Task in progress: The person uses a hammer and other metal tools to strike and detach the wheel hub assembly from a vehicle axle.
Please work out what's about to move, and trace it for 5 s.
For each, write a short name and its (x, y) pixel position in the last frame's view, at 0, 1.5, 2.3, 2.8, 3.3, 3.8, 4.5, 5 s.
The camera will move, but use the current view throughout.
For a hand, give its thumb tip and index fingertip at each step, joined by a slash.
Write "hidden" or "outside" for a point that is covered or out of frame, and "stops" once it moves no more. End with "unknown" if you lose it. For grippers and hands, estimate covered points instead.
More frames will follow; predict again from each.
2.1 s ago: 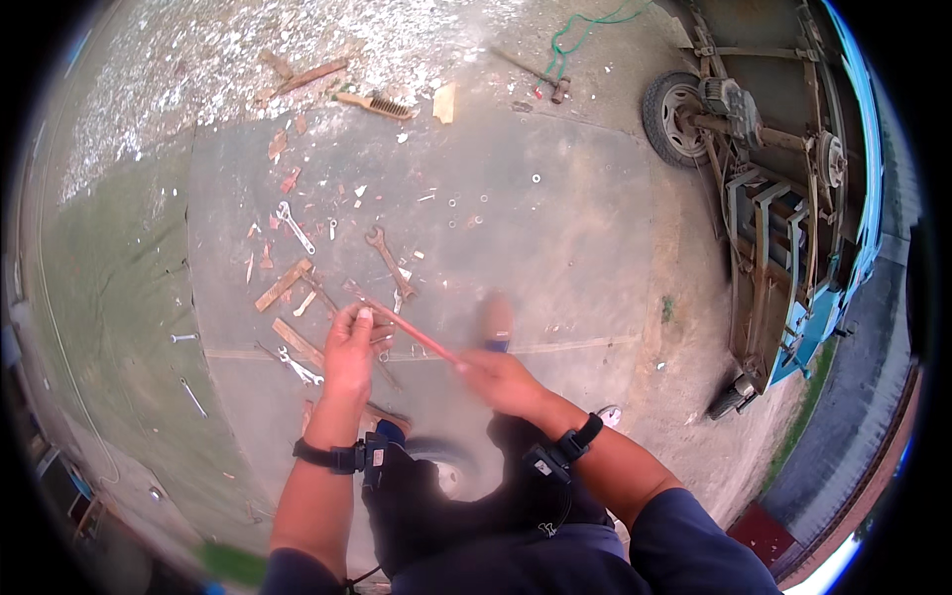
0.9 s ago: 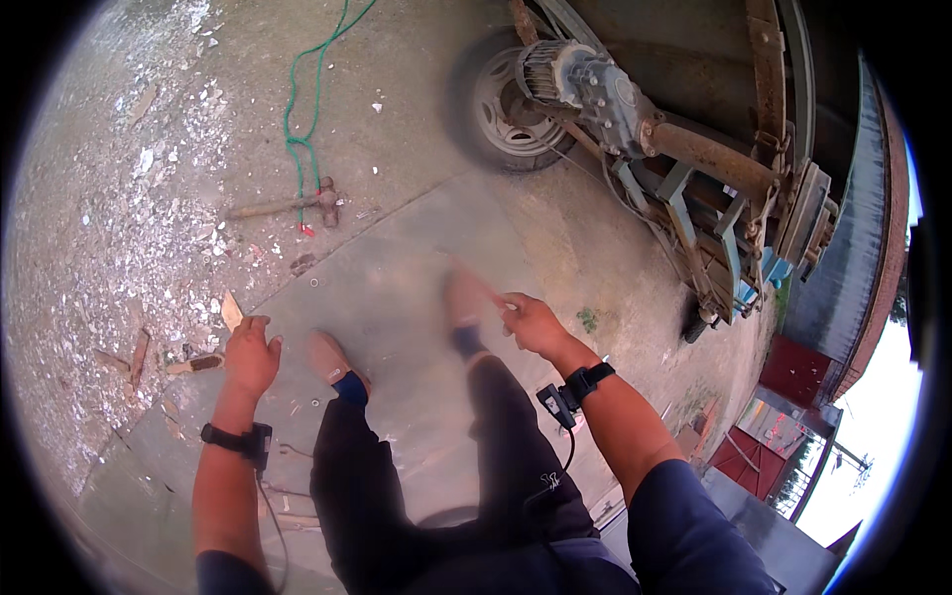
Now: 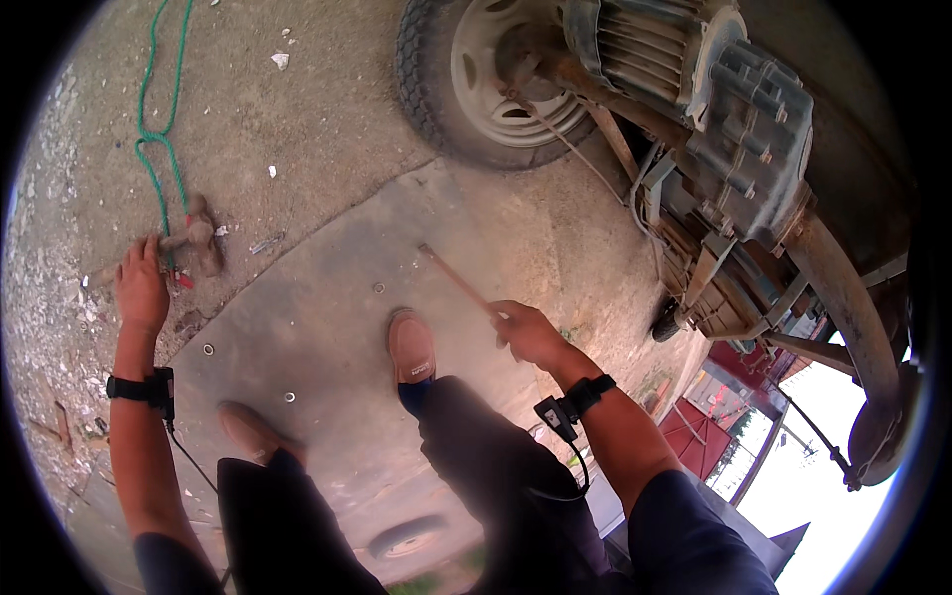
red metal pry bar: (464, 287) outside (753, 563) (757, 583) (752, 589) (755, 581) (753, 524) (723, 525)
ball-peen hammer with wooden handle: (167, 245) outside outside outside outside outside outside outside
left hand: (153, 273)/(150, 238) outside outside outside outside outside outside outside
right hand: (494, 321)/(487, 311) outside outside/(712, 587) outside outside outside (709, 567)/(707, 550) (666, 571)/(665, 555)

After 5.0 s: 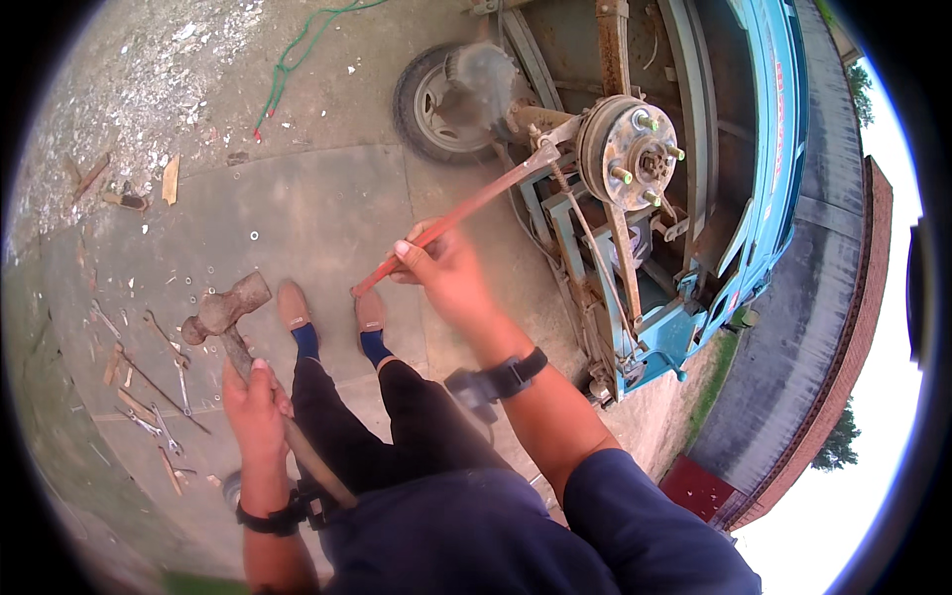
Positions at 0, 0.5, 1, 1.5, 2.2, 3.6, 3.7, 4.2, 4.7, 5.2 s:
red metal pry bar: (452, 217) (528, 270) (611, 289) (643, 222) (651, 110) (665, 119) (670, 122) (703, 149) stops
ball-peen hammer with wooden handle: (256, 381) (231, 350) (372, 311) (373, 306) (317, 311) (306, 322) (305, 323) (298, 324) (307, 324) (311, 322)
left hand: (257, 362)/(249, 341) (244, 333)/(235, 309) (423, 342)/(407, 344) (426, 336)/(409, 342) (359, 325)/(346, 335) (342, 335)/(331, 342) (340, 336)/(329, 342) (330, 339)/(320, 343) (341, 339)/(331, 342) (343, 337)/(335, 339)
right hand: (401, 241)/(407, 239) (533, 334)/(527, 331) (604, 355)/(586, 339) (628, 281)/(612, 268) (635, 173)/(646, 154) (622, 166)/(641, 151) (622, 167)/(640, 153) (649, 178)/(650, 170) stops

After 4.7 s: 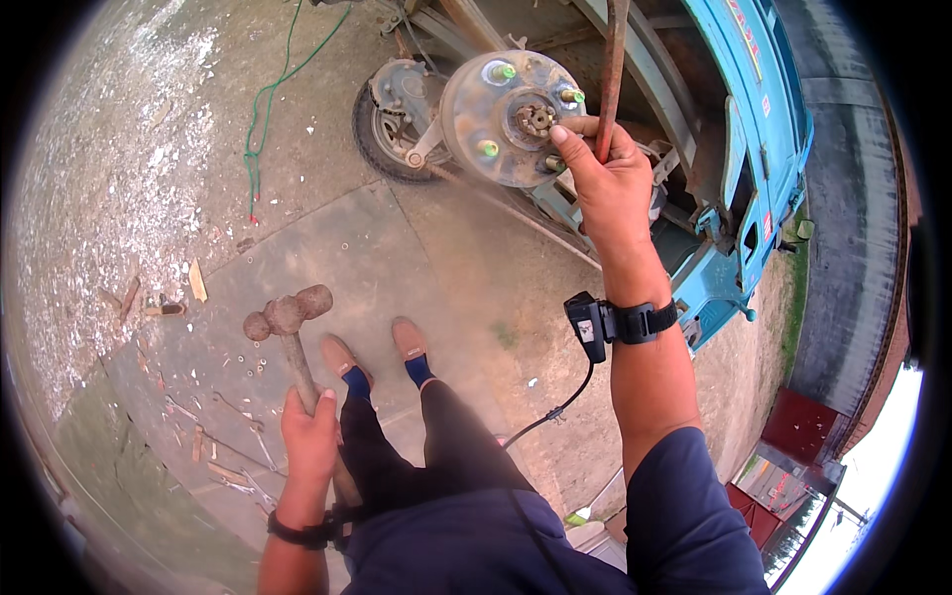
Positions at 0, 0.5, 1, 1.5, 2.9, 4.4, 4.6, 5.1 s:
red metal pry bar: (613, 67) (616, 69) (423, 292) (350, 388) (320, 325) (568, 197) (559, 193) (576, 149)
ball-peen hammer with wooden handle: (303, 384) (306, 382) (331, 397) (343, 396) (261, 335) stops
large rusty open-end wrench: (238, 411) (238, 411) (238, 411) (238, 411) (247, 404) (369, 368) (376, 345) (433, 291)
left hand: (329, 391)/(323, 395) (330, 389)/(325, 392) (327, 373)/(334, 378) (346, 402)/(353, 404) (259, 406)/(257, 408) (373, 408)/(370, 389) (381, 392)/(379, 372) (417, 348)/(413, 335)
right hand: (557, 133)/(559, 132) (558, 133)/(558, 132) (456, 350)/(449, 322) (362, 415)/(375, 412) (337, 348)/(345, 346) (605, 271)/(607, 251) (589, 264)/(590, 245) (634, 193)/(629, 185)

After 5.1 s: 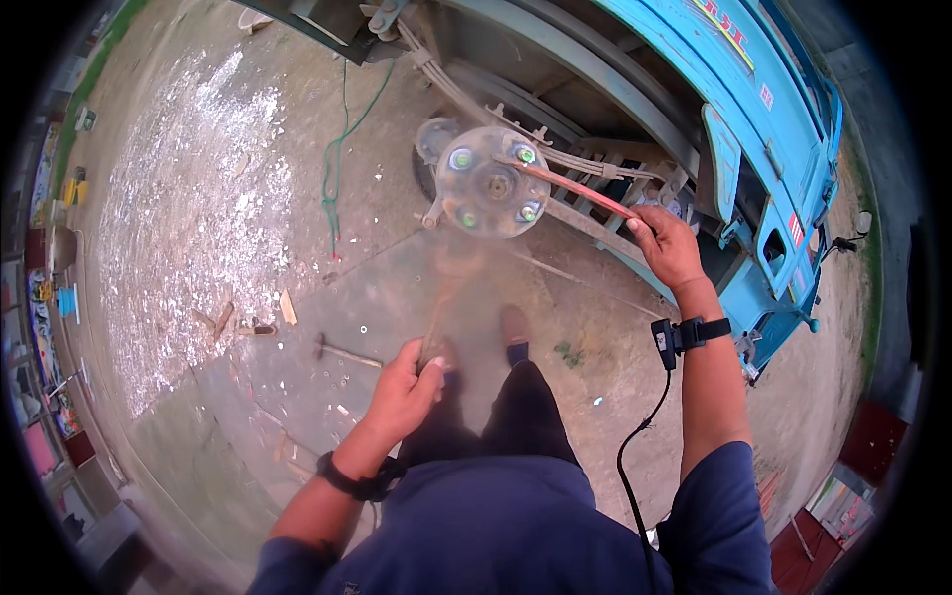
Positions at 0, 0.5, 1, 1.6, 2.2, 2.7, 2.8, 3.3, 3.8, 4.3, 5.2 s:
red metal pry bar: (576, 187) (567, 194) (567, 183) (568, 186) (566, 187) (567, 193) (567, 196) (564, 199) (556, 218) (535, 215) (541, 211)
large rusty open-end wrench: (439, 320) (459, 297) (461, 302) (517, 275) (538, 252) (516, 260) (513, 260) (506, 265) (483, 272) (496, 262) (502, 261)
left hand: (439, 362)/(440, 352) (465, 346)/(461, 341) (469, 345)/(463, 347) (536, 331)/(535, 336) (563, 308)/(567, 315) (542, 313)/(538, 316) (538, 315)/(534, 312) (523, 318)/(520, 313) (485, 318)/(484, 320) (512, 314)/(513, 317) (514, 312)/(531, 323)
right hand: (632, 221)/(632, 213) (626, 223)/(624, 216) (631, 210)/(628, 203) (631, 212)/(629, 205) (629, 214)/(627, 205) (628, 225)/(626, 217) (627, 229)/(626, 222) (623, 240)/(623, 234) (600, 271)/(602, 278) (549, 281)/(543, 311) (552, 283)/(550, 312)

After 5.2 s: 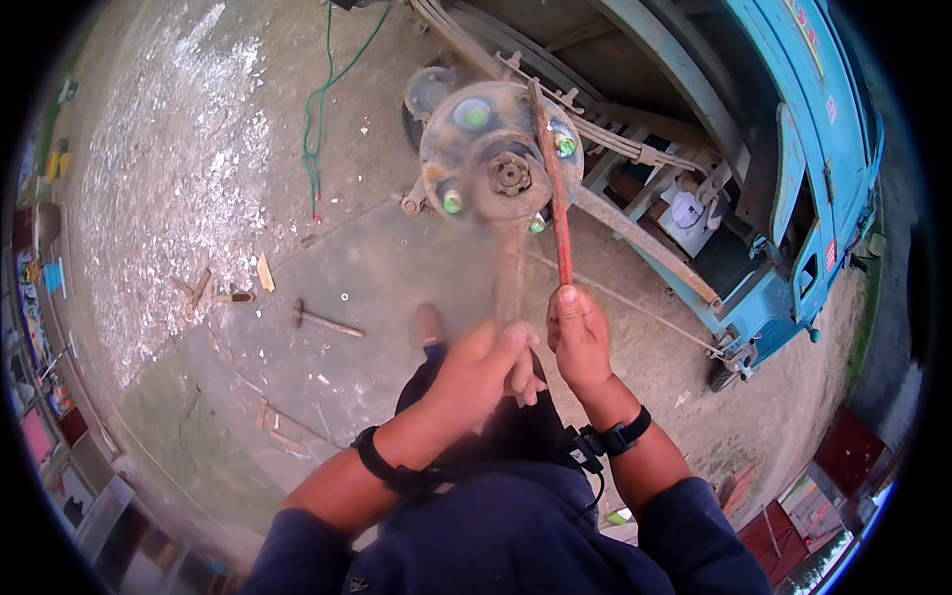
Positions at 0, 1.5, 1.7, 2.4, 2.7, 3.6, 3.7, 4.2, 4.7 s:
red metal pry bar: (558, 193) (561, 201) (563, 196) (570, 178) (569, 175) (536, 295) (489, 332) (398, 325) (386, 303)
large rusty open-end wrench: (510, 283) (368, 151) (380, 160) (388, 217) (386, 222) (306, 305) (323, 334) (369, 370) (341, 329)
left hand: (515, 326)/(535, 337) (307, 173)/(310, 136) (318, 192)/(316, 160) (334, 262)/(307, 282) (339, 267)/(311, 286) (302, 350)/(316, 365) (326, 374)/(340, 386) (388, 403)/(393, 396) (345, 356)/(347, 353)
right hand: (564, 287)/(557, 319) (555, 295)/(539, 326) (566, 289)/(551, 319) (605, 266)/(606, 294) (608, 261)/(610, 289) (583, 376)/(581, 386) (532, 390)/(534, 390) (406, 342)/(413, 333) (395, 322)/(398, 312)

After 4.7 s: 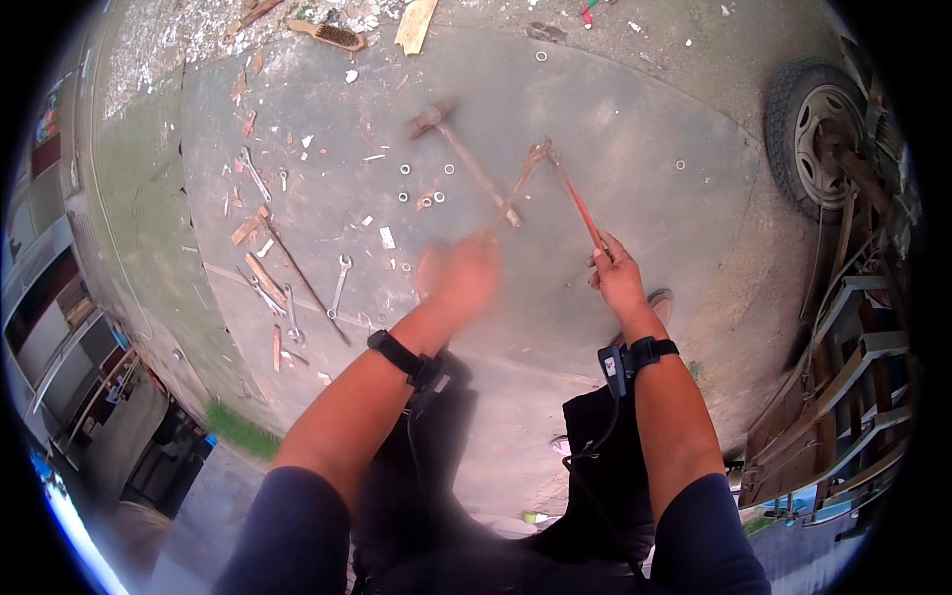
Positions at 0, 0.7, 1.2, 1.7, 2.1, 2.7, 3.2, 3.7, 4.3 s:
ball-peen hammer with wooden handle: (464, 156) (464, 156) (433, 182) (579, 393) hidden hidden hidden hidden hidden
large rusty open-end wrench: (509, 201) (592, 216) (660, 243) (745, 439) (730, 490) (726, 472) (696, 481) (731, 484) (732, 506)
left hand: (488, 251)/(486, 244) (495, 199)/(477, 194) (442, 174)/(442, 179) (545, 434)/(528, 431) unknown
right hand: (596, 254)/(597, 237) (578, 229)/(573, 225) (648, 275)/(647, 249) (722, 485)/(745, 442) (700, 526)/(721, 502) (690, 504)/(710, 483) (660, 508)/(680, 488) (696, 509)/(714, 487) (689, 534)/(716, 514)

